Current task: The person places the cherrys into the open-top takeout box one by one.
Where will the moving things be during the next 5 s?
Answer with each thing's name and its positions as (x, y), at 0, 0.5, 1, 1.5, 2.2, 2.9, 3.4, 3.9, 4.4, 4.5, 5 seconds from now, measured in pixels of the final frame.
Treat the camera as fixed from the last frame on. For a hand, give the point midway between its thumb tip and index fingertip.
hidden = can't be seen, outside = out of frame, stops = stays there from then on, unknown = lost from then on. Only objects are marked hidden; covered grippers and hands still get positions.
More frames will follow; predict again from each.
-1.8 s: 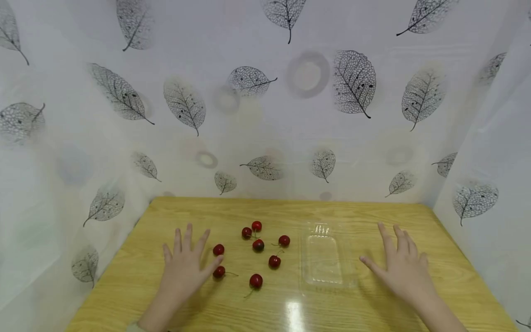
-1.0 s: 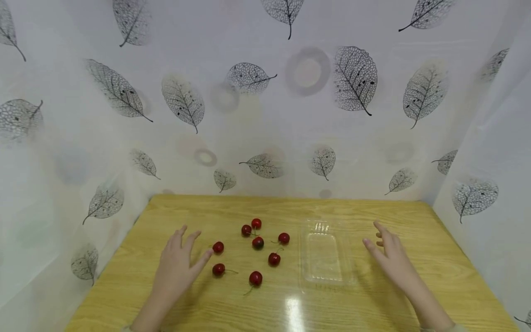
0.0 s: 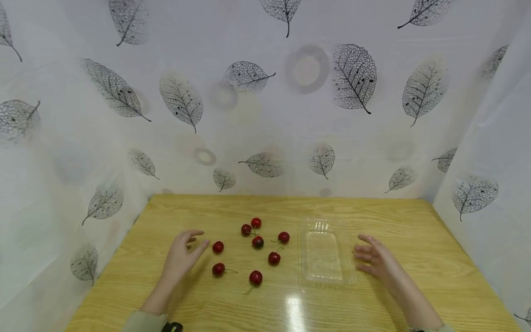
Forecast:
red cherry: (217, 247) (217, 247) (217, 247) (217, 247) (217, 247) (219, 246) (218, 245) (216, 242) (222, 239) (225, 239) (237, 235)
left hand: (204, 237) (205, 240) (209, 242) (210, 244) (216, 247) (214, 248) (217, 247) (216, 244) (223, 240) (225, 239) (237, 236)
right hand: (363, 238) (355, 240) (351, 244) (348, 247) stops

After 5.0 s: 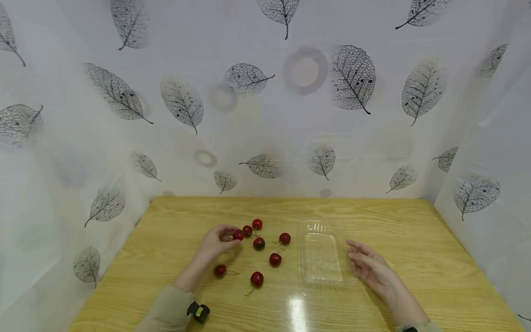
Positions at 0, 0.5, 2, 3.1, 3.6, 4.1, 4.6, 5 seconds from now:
red cherry: (238, 236) (251, 234) (307, 241) (315, 254) (325, 271) stops
left hand: (238, 237) (252, 235) (308, 244) (317, 257) (318, 258) (318, 255) (312, 249) (299, 242)

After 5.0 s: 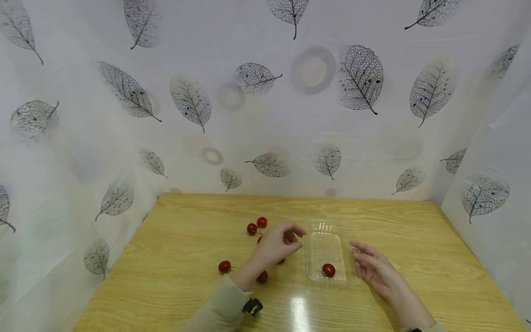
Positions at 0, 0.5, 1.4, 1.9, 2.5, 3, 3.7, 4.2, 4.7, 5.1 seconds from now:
left hand: (303, 241) (277, 232) (238, 229) (225, 236) (219, 251) (223, 260) (226, 267) (226, 266) (225, 264) (229, 259)

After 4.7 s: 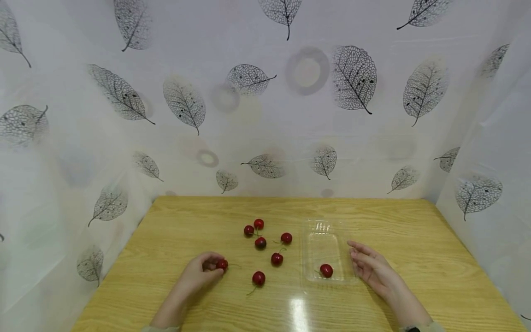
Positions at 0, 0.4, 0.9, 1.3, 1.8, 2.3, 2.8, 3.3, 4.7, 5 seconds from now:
red cherry: (222, 265) (226, 261) (238, 254) (250, 250) (262, 245) (281, 247) (304, 248) (316, 252) (319, 271) (319, 267)
left hand: (222, 267) (226, 262) (239, 255) (251, 252) (263, 247) (282, 248) (306, 251) (318, 255) (320, 266) (320, 264)

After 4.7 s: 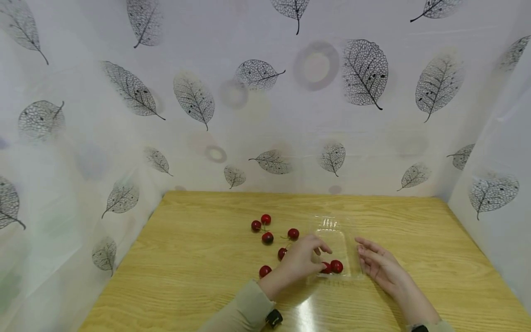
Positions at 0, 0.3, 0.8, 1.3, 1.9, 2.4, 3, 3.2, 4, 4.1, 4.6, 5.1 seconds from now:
left hand: (327, 262) (327, 260) (321, 251) (305, 243) (285, 237) (275, 238) (268, 246) (267, 249) (268, 264) (268, 266) (270, 272) (269, 272)

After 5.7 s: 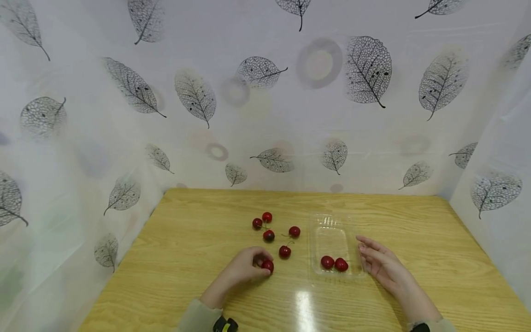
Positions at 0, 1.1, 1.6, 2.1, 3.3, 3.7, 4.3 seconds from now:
red cherry: (267, 267) (281, 254) (294, 249) (303, 244) (329, 238) (332, 246) (332, 250)
left hand: (271, 269) (285, 256) (297, 251) (307, 245) (333, 240) (336, 247) (337, 254)

